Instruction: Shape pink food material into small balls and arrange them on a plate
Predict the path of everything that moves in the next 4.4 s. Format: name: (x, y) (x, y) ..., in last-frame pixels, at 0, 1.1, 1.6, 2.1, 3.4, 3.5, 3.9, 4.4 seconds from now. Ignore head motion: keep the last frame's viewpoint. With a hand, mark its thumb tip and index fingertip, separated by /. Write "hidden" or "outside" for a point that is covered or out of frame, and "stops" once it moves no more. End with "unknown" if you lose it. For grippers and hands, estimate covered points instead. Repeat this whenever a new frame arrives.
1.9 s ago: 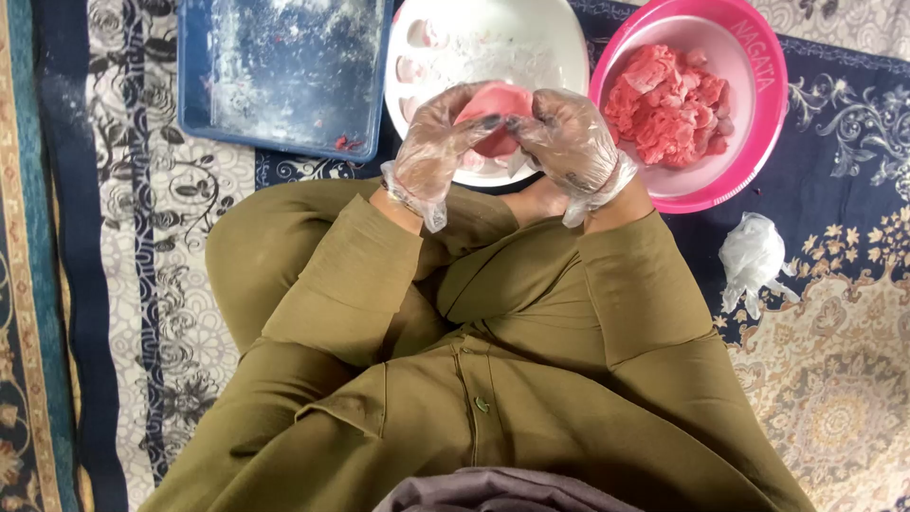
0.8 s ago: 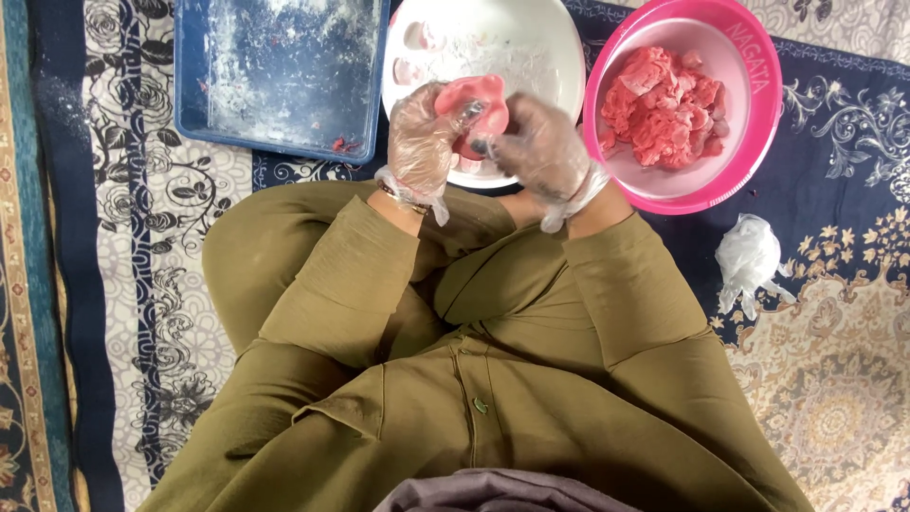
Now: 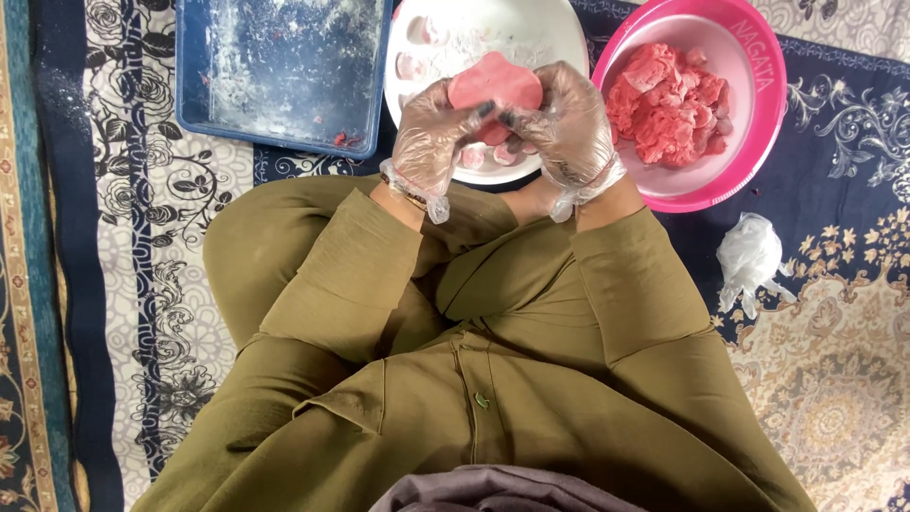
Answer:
pink dough piece: (493, 91) (495, 90) (495, 104) (497, 100) (482, 98) (487, 105) (497, 114) (504, 108)
left hand: (444, 134)/(420, 122) (476, 91)/(473, 60) (464, 73)/(467, 81) (487, 99)/(477, 112) (474, 126)/(454, 139) (465, 95)/(466, 73) (471, 96)/(473, 84) (490, 100)/(492, 80)
right hand: (502, 109)/(520, 93) (513, 113)/(515, 119) (510, 111)/(512, 102) (526, 109)/(532, 99) (485, 96)/(497, 126) (508, 112)/(490, 106) (501, 183)/(494, 115) (495, 116)/(492, 104)

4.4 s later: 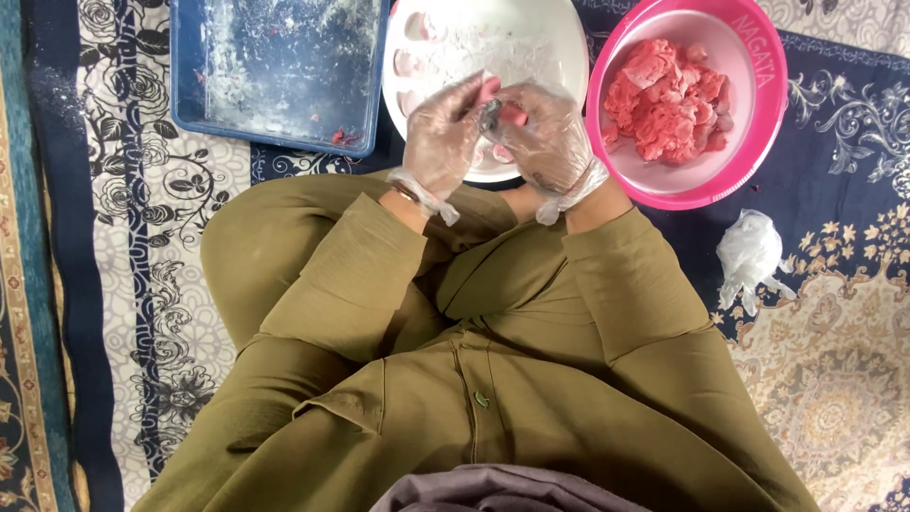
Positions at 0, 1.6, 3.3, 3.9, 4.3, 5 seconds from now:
pink dough piece: (500, 104) (510, 91) (486, 117) (520, 93) (471, 97) (515, 109)
left hand: (486, 95)/(489, 74) (487, 105)/(479, 81) (555, 105)/(555, 90) (497, 105)/(497, 107) (479, 93)/(495, 106) (512, 114)/(544, 101)
right hand: (492, 112)/(489, 99) (492, 103)/(511, 53) (515, 98)/(497, 94) (529, 65)/(523, 80) (516, 109)/(513, 67) (474, 89)/(460, 88)

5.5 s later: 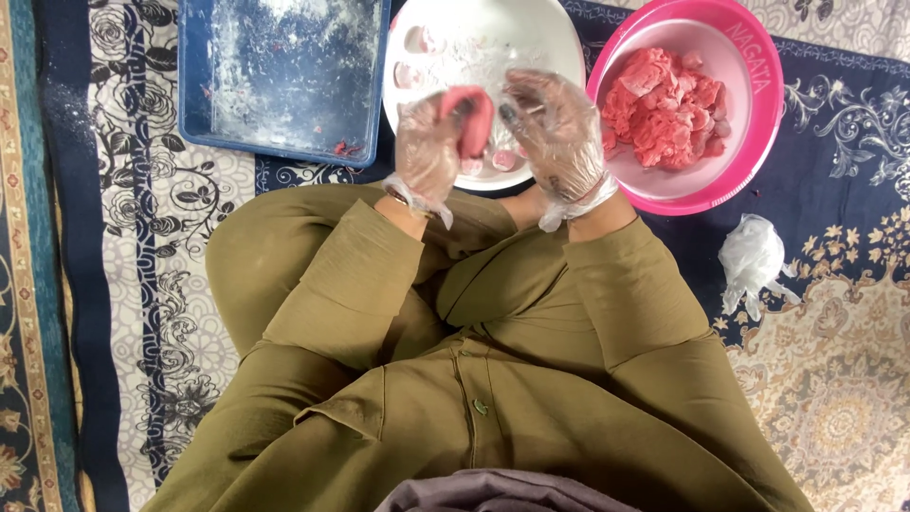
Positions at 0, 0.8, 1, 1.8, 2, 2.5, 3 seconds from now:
pink dough piece: (468, 118) (503, 138) (503, 135) (487, 114) (466, 105) (468, 119) (493, 131)
left hand: (462, 118)/(480, 119) (508, 151)/(511, 138) (506, 124)/(467, 146) (475, 124)/(481, 82) (466, 105)/(464, 79) (458, 129)/(470, 83) (487, 109)/(502, 118)
right hand: (504, 100)/(508, 71) (505, 110)/(504, 105) (499, 112)/(503, 99) (496, 102)/(510, 101) (490, 112)/(493, 111) (517, 135)/(495, 116) (508, 114)/(501, 76)

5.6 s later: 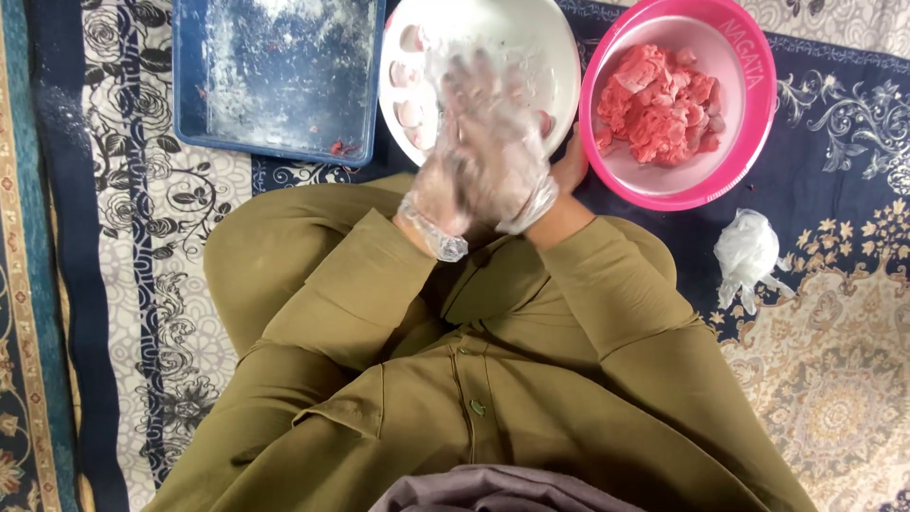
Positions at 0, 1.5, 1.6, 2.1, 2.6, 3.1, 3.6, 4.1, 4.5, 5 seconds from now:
left hand: (449, 119)/(480, 104) (410, 97)/(517, 98) (430, 107)/(514, 108) (422, 147)/(482, 117) (417, 172)/(430, 159) (397, 212)/(411, 97) (408, 83)/(493, 84) (412, 228)/(372, 91) (416, 199)/(418, 84) (398, 149)/(432, 123)
right hand: (438, 149)/(448, 77) (446, 146)/(469, 58) (422, 157)/(443, 68) (453, 143)/(441, 80) (422, 203)/(420, 107) (411, 174)/(424, 83) (408, 201)/(415, 110) (405, 223)/(404, 142) (439, 131)/(452, 88) (504, 133)/(450, 97)

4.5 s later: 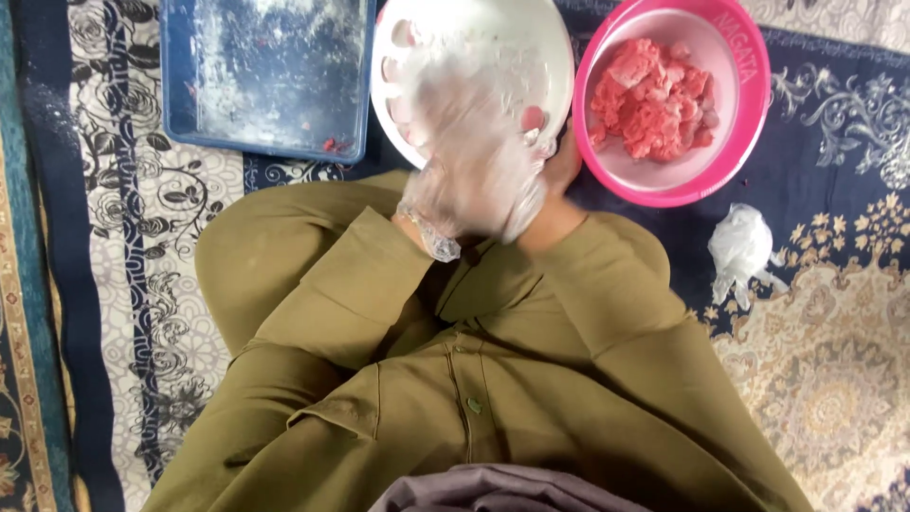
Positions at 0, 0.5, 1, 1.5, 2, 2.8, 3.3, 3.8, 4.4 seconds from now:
pink dough piece: hidden hidden (471, 116) hidden hidden hidden (453, 93) hidden hidden
left hand: (414, 201)/(417, 85) (396, 150)/(431, 124) (378, 90)/(389, 65) (365, 87)/(391, 57) (386, 74)/(390, 55) (402, 76)/(403, 60) (406, 78)/(404, 62) (411, 79)/(411, 66) (417, 78)/(415, 67)
right hand: (437, 132)/(451, 89) (502, 134)/(449, 98) (464, 130)/(473, 115) (465, 117)/(422, 114) (484, 117)/(475, 87) (474, 113)/(473, 119) (473, 123)/(488, 116) (472, 108)/(473, 99) (466, 114)/(466, 133)

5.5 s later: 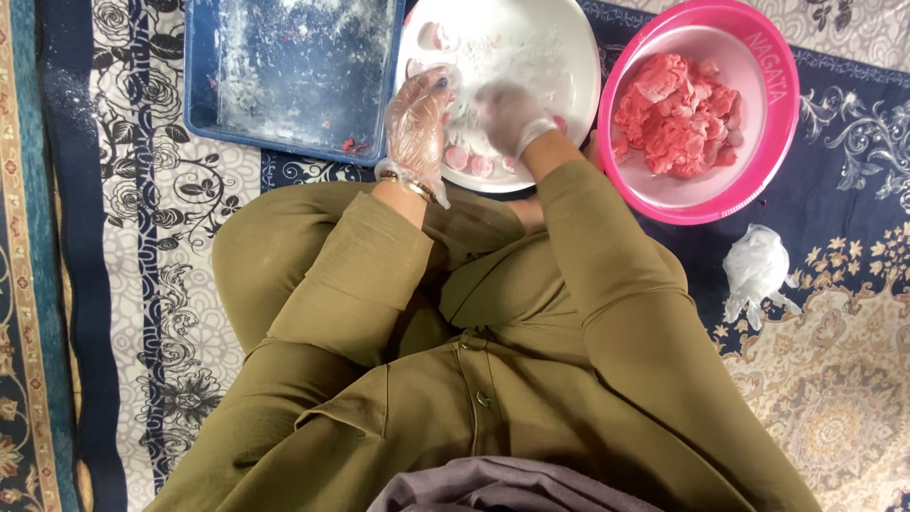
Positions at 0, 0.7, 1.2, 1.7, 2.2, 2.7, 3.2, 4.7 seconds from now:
left hand: (449, 87)/(444, 73) (447, 133)/(454, 99) (455, 84)/(483, 108) (406, 45)/(472, 51) (459, 79)/(438, 76) (452, 82)/(447, 70) (471, 150)/(456, 87) (496, 106)/(492, 101)
right hand: (487, 117)/(481, 100) (485, 101)/(505, 48) (474, 108)/(486, 37) (483, 138)/(447, 99) (526, 108)/(537, 112) (498, 111)/(506, 92) (487, 49)/outside (598, 1)/(599, 6)

